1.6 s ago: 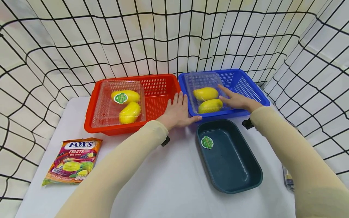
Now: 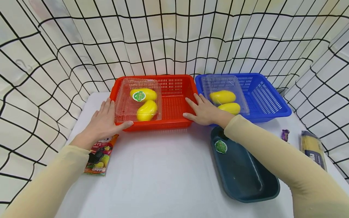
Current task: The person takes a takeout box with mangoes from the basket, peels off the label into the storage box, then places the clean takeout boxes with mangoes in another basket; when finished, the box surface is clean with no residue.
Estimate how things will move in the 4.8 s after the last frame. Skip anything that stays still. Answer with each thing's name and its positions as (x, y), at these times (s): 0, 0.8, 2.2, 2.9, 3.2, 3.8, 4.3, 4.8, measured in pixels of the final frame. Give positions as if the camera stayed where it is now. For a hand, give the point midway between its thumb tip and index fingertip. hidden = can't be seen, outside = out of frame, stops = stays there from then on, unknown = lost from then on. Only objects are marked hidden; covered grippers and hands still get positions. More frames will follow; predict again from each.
clear plastic box of mangoes: (139, 101) (139, 101) (139, 100) (138, 97) (137, 95) (142, 87) (156, 98) (167, 160)
round green and white label: (139, 96) (139, 96) (139, 96) (135, 91) (133, 89) (138, 81) (153, 91) (165, 154)

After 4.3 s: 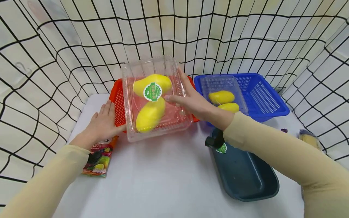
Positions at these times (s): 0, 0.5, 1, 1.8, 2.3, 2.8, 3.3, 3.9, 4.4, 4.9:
clear plastic box of mangoes: (156, 99) (168, 160) (173, 168) (172, 168) (172, 168) (173, 169) (174, 173) (174, 172) (174, 169) (175, 166)
round green and white label: (153, 92) (165, 154) (169, 160) (172, 160) (172, 160) (172, 160) (171, 163) (173, 162) stops
right hand: (166, 83) (178, 138) (180, 148) (183, 152) (182, 152) (181, 151) (176, 149) (177, 161) (177, 165) (177, 162)

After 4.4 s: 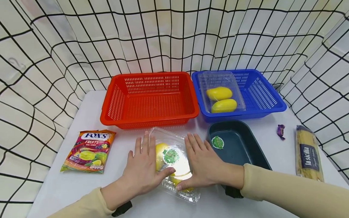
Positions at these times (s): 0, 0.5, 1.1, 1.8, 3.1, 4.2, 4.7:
left hand: (157, 150) (154, 154) (153, 158) (154, 158) unknown
right hand: (174, 161) (174, 158) (176, 158) (159, 159) (158, 159) (158, 161) (157, 158)

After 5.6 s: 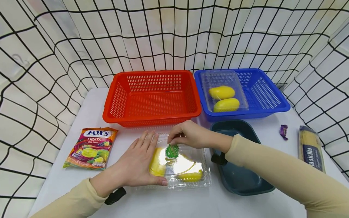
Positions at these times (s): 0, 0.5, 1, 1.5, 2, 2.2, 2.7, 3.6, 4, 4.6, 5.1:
round green and white label: (172, 151) (186, 144) (221, 140) (230, 155) (228, 161) stops
right hand: (164, 145) (181, 136) (215, 133) (223, 149) (220, 154) (219, 154) (219, 154) (220, 150) (207, 135) (182, 140) (181, 141)

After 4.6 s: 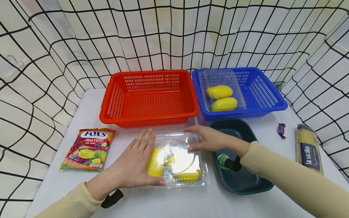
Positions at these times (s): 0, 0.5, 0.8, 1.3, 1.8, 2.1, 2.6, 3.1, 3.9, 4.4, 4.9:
left hand: (154, 156) (149, 161) (150, 161) (145, 156) (137, 146) (145, 146) (145, 141) (142, 140) (140, 140) (137, 131) (180, 105)
right hand: (180, 140) (178, 141) (179, 142) (174, 144) (180, 148) (175, 143) (168, 140) (172, 140) (173, 139) unknown

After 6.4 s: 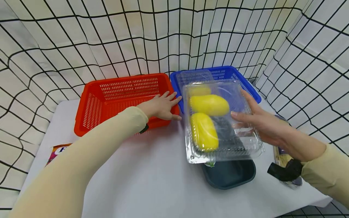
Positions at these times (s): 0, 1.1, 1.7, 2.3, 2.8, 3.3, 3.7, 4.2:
clear plastic box of mangoes: (221, 121) (243, 76) (241, 79) (238, 80) (235, 80) (235, 82) (234, 84) (230, 85)
right hand: (229, 100) (252, 62) (246, 65) (246, 73) (245, 74) (239, 73) (228, 74) (225, 76)

